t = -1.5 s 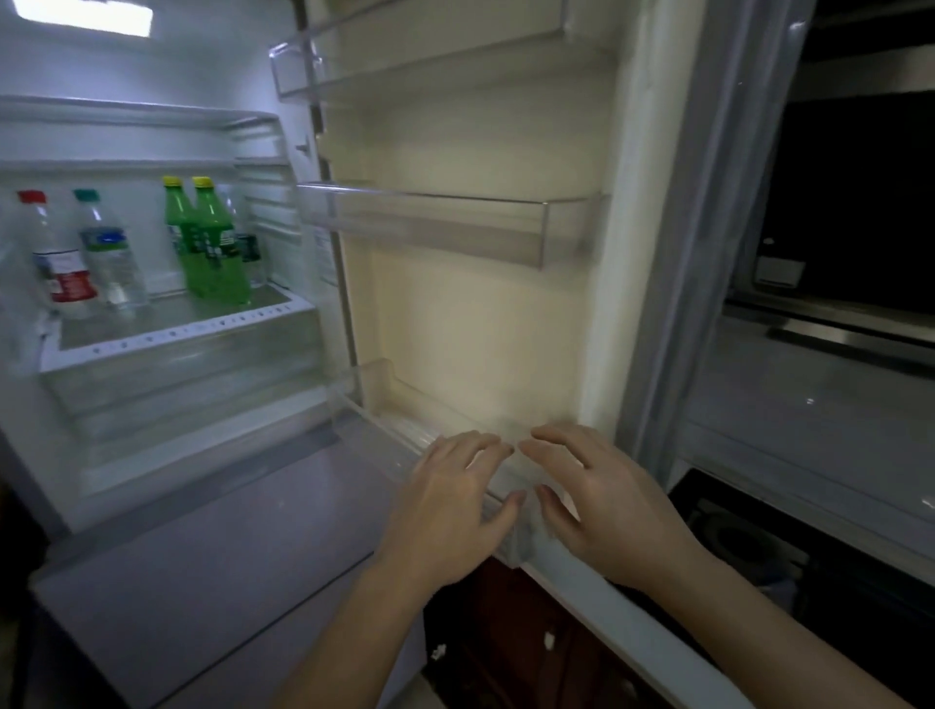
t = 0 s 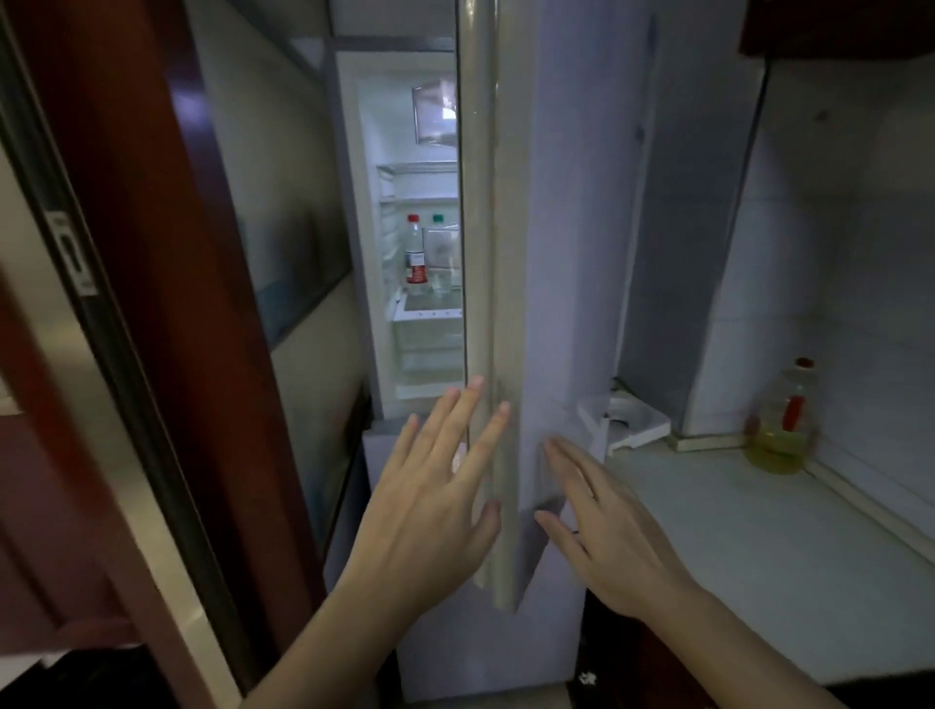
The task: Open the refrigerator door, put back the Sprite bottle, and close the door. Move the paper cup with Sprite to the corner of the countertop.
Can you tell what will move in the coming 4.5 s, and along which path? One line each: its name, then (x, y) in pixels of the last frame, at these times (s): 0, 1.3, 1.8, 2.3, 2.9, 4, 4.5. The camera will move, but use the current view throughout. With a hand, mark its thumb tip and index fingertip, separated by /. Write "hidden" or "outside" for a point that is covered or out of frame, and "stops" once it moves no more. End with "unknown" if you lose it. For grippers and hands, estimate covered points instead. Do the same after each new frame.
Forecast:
upper refrigerator door: (555, 278) (480, 236) (478, 250) (478, 250) (478, 250) hidden hidden
left hand: (494, 505)/(497, 411) (422, 378)/(399, 331) (452, 403)/(448, 372) (560, 486)/(562, 462) (742, 516)/(753, 494) outside unknown
right hand: (542, 509)/(551, 443) (458, 376)/(446, 328) (490, 404)/(489, 374) (582, 490)/(591, 471) (769, 537)/(789, 526) outside unknown

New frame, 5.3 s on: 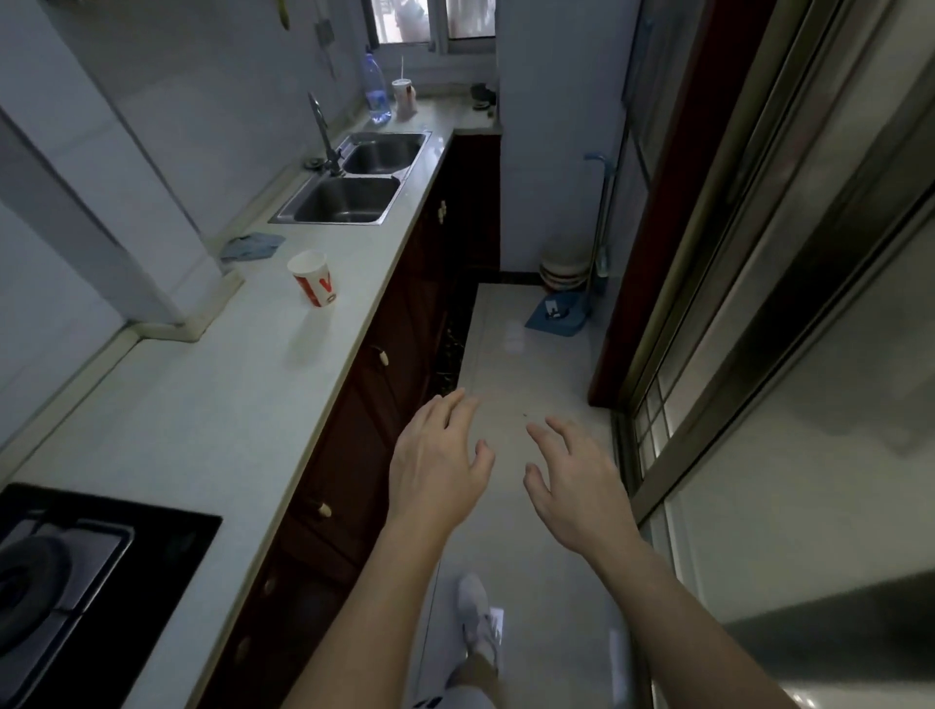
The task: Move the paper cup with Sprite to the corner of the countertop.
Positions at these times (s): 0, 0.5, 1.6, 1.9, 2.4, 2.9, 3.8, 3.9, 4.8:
white and red paper cup: (313, 278) (313, 278) (313, 278) (313, 278) (313, 278) (310, 283) (259, 226) (245, 206) (203, 181)
left hand: (478, 446)/(469, 403) (451, 271)/(444, 246) (382, 165)/(367, 156) (327, 185)/(306, 178) (284, 258)/(260, 256) (325, 276)/(287, 281) (282, 219)/(242, 224) (269, 203)/(229, 202) (230, 178)/(181, 176)
right hand: (531, 466)/(536, 431) (494, 288)/(499, 269) (401, 171)/(392, 163) (355, 200)/(337, 189) (323, 240)/(300, 232) (340, 293)/(323, 285) (288, 240)/(281, 243) (278, 224)/(267, 224) (238, 211)/(219, 206)

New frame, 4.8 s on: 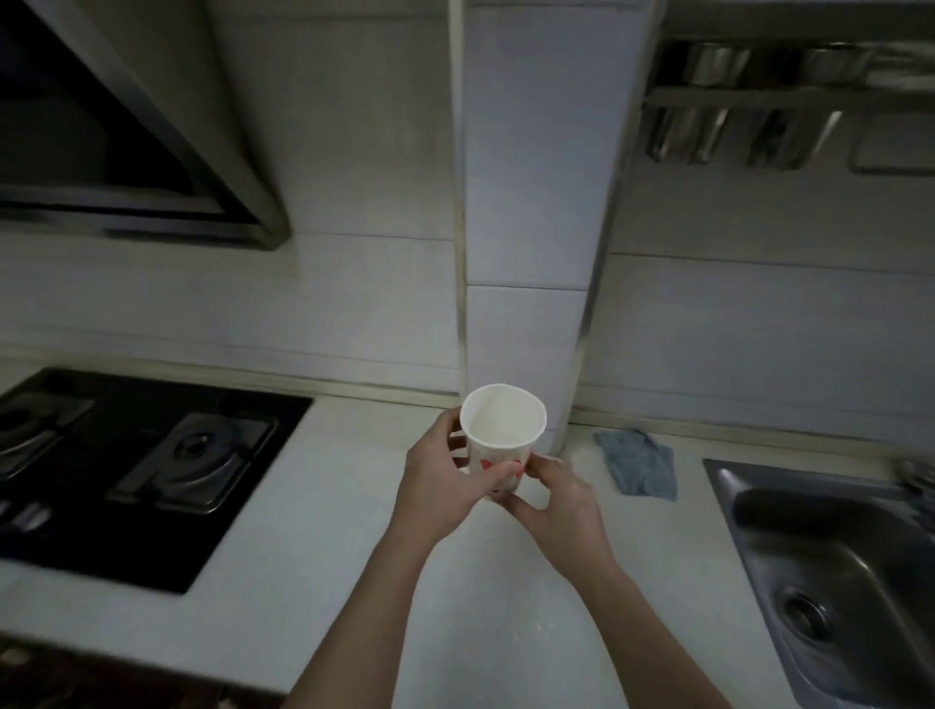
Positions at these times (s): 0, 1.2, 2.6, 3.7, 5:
white and red paper cup: (503, 434) outside outside outside outside
left hand: (517, 470)/(477, 410) outside outside outside outside
right hand: (494, 494)/(509, 459) outside outside outside outside

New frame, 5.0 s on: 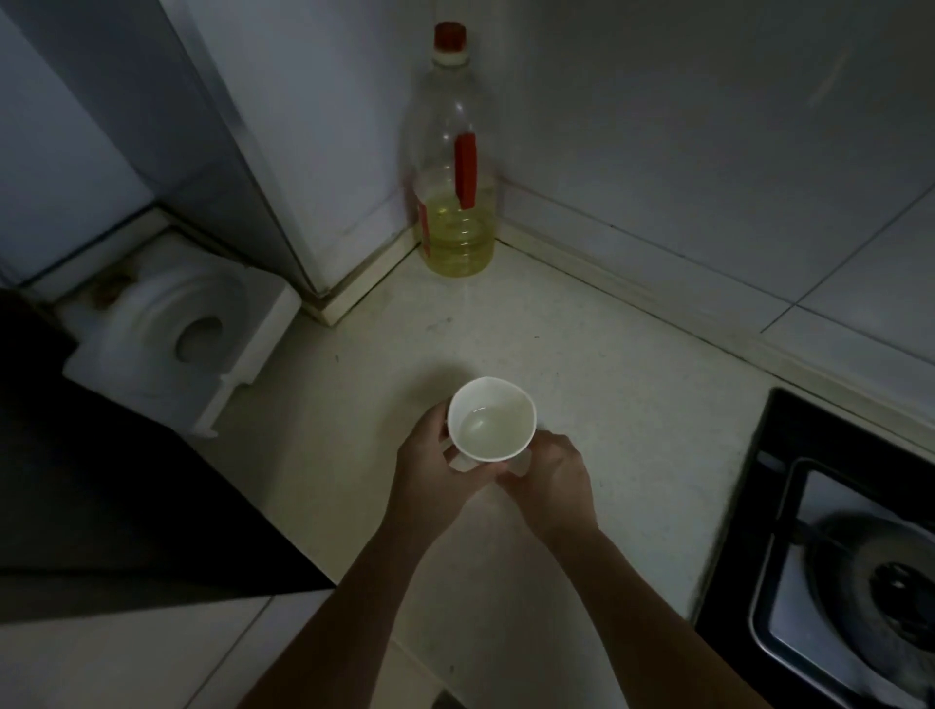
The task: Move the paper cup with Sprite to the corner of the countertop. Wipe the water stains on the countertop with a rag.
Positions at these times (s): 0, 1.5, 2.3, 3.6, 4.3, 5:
white and red paper cup: (491, 421) (519, 525) (519, 525) hidden hidden hidden
left hand: (511, 467)/(469, 404) (526, 481)/(500, 354) (832, 668)/(825, 538) unknown
right hand: (494, 468)/(510, 453) (560, 522)/(581, 421) outside unknown

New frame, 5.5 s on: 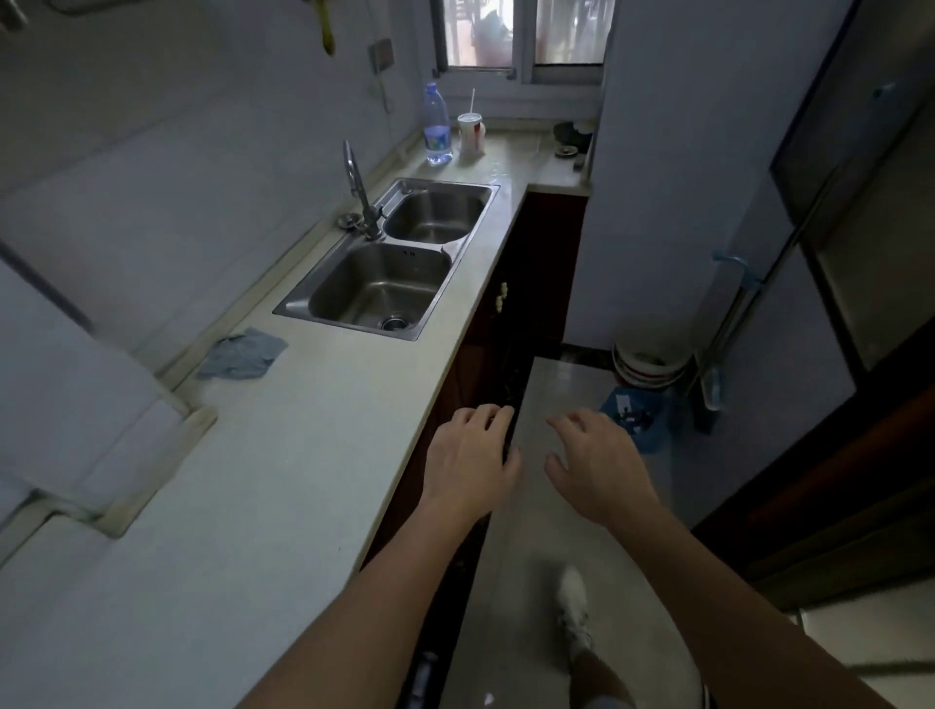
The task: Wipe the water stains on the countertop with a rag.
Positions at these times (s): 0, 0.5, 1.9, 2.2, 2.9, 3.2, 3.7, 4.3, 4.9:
blue-grey rag: (241, 354) (241, 354) (241, 354) (241, 354) (236, 367) (273, 413) (267, 473) (269, 488) (283, 507)
left hand: (516, 447)/(506, 408) (462, 328)/(444, 313) (250, 538)/(215, 535) (232, 517)/(184, 529) (229, 511)/(187, 533) (233, 528)/(185, 532) (253, 567)/(216, 556) (238, 576)/(217, 561) (247, 576)/(221, 562)
right hand: (553, 464)/(556, 433) (489, 320)/(481, 296) (301, 421)/(284, 406) (269, 405)/(257, 393) (235, 390)/(220, 371) (284, 429)/(260, 423) (276, 472)/(267, 488) (240, 491)/(226, 491) (263, 534)/(257, 493)

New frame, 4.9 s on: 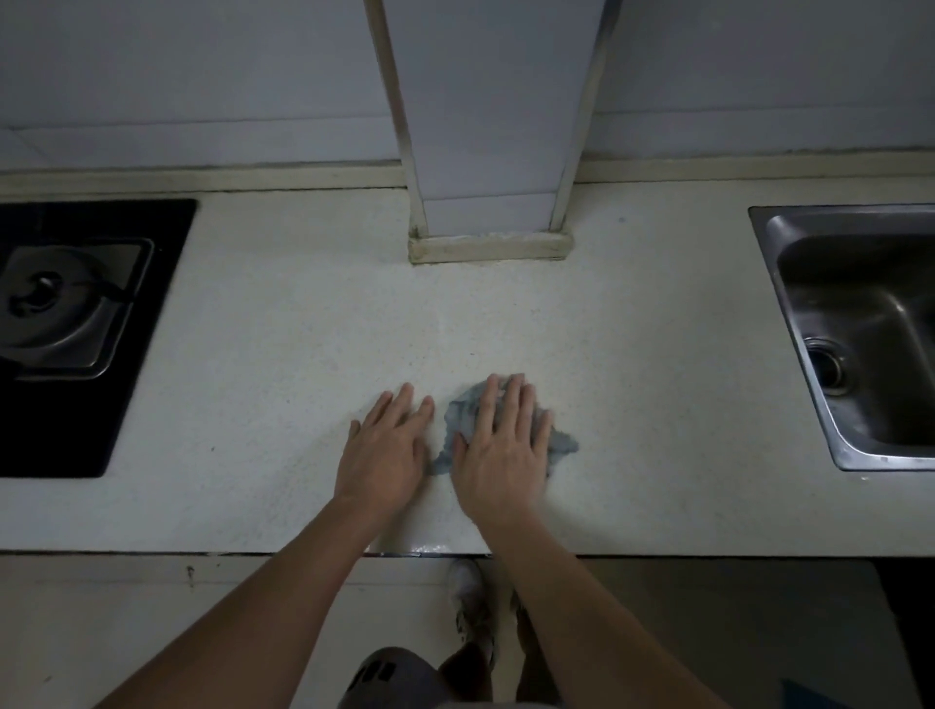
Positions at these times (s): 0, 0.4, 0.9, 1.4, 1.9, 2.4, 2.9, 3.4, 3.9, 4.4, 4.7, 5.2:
blue-grey rag: (500, 427) (536, 475) (592, 433) (430, 472) (407, 441) (362, 405) (385, 351) (461, 487) (600, 469) (592, 430) (581, 352) (487, 336)
left hand: (418, 434)/(423, 392) (418, 435)/(425, 396) (386, 459)/(385, 413) (359, 464)/(363, 418) (348, 464)/(352, 433) (321, 492)/(306, 447) (318, 492)/(307, 443) (315, 486)/(312, 446) (421, 438)/(427, 398) (419, 428)/(426, 395) (412, 428)/(424, 390) (345, 421)/(352, 376)
right hand: (461, 428)/(502, 384) (499, 517)/(495, 455) (541, 429)/(570, 385) (404, 536)/(384, 478) (372, 491)/(367, 430) (331, 436)/(323, 387) (345, 372)/(350, 325) (442, 544)/(415, 491) (551, 493)/(558, 435) (541, 451)/(547, 397) (524, 360)/(546, 316) (438, 351)/(449, 308)

